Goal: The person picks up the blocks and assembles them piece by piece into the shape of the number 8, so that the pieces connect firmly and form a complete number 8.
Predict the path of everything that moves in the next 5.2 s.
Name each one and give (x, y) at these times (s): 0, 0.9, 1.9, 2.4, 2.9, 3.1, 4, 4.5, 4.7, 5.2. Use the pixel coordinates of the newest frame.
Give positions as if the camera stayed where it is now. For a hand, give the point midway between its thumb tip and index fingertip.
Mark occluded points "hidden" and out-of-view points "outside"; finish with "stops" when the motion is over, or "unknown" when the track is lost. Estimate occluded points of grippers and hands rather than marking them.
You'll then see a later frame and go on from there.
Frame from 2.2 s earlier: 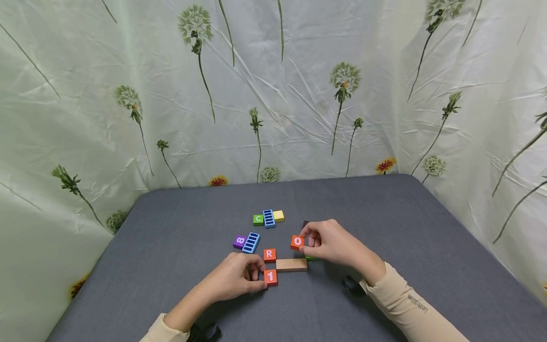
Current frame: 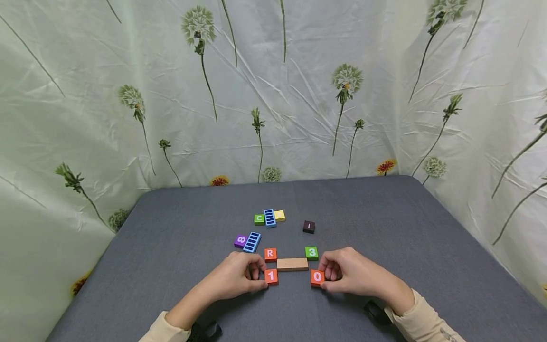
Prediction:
left hand: (264, 283) (264, 282) (264, 281) (264, 281) (264, 281) (264, 281) (239, 246) (235, 242) stops

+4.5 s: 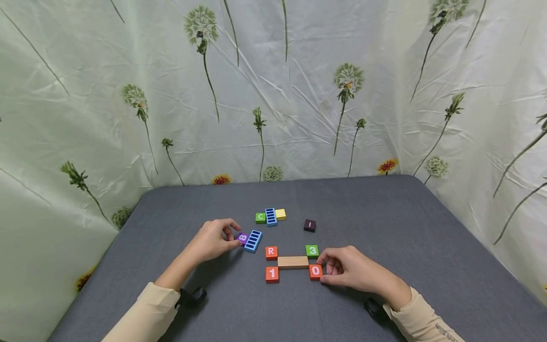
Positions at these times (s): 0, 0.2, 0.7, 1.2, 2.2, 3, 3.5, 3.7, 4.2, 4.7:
purple block with number 8: (243, 239) (242, 239) (242, 239) (236, 242) (234, 247) (235, 246) (235, 246) (236, 247) (249, 255) (267, 275)
left hand: (237, 240) (237, 241) (237, 241) (230, 244) (230, 251) (232, 251) (232, 251) (233, 252) (246, 262) (265, 284)

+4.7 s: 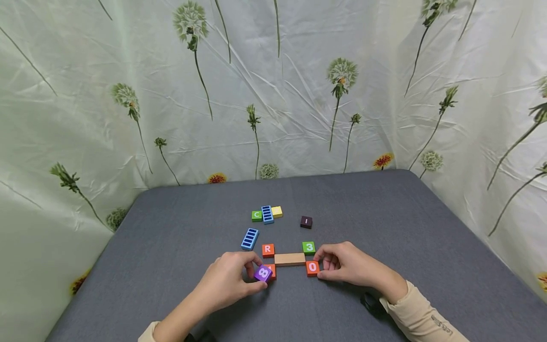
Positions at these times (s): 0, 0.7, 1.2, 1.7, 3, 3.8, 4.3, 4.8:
purple block with number 8: (263, 274) (275, 293) (274, 294) (275, 291) stops
left hand: (262, 282) (272, 301) (269, 303) (270, 303) (270, 300) (269, 300) (266, 295) (267, 293)

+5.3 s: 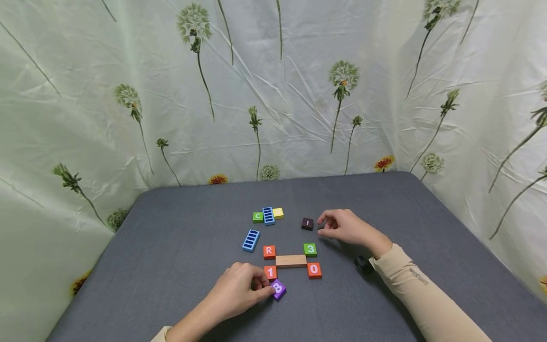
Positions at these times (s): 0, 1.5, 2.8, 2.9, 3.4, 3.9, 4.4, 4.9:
dark brown block with white dash: (308, 223) (307, 225) (312, 229) (312, 230) (310, 244) (309, 256) (307, 263) (309, 273)
right hand: (316, 231) (309, 228) (316, 235) (316, 236) (315, 251) (314, 263) (311, 272) (314, 282)

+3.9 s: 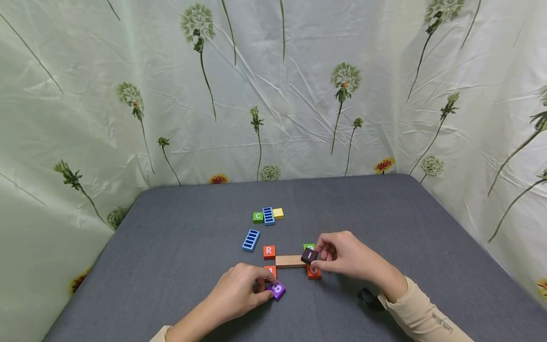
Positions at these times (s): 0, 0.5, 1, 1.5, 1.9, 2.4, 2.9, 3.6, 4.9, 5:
dark brown block with white dash: (309, 256) (308, 263) (310, 273) (309, 285) stops
right hand: (314, 264) (312, 272) (314, 282) (313, 293) (313, 297) (313, 298) (314, 297) (314, 295) (317, 291) (319, 285)

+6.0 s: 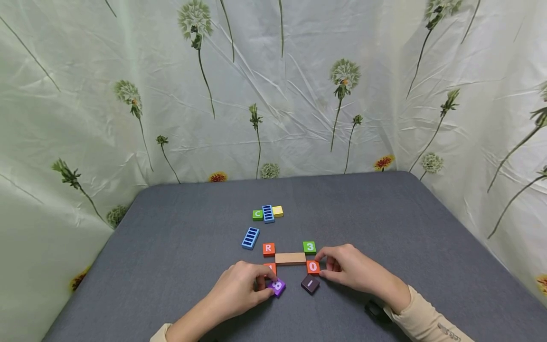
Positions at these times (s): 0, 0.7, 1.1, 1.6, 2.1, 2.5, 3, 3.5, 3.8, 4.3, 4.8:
blue ladder-pattern block: (250, 237) (250, 237) (250, 237) (250, 237) (250, 237) (250, 237) (250, 237) (249, 239) (249, 238) (253, 230) (261, 227)
right hand: (316, 270) (316, 271) (313, 260) (290, 237) (268, 233) (259, 234) (251, 236) (248, 235) (247, 235) (253, 230) (262, 228)

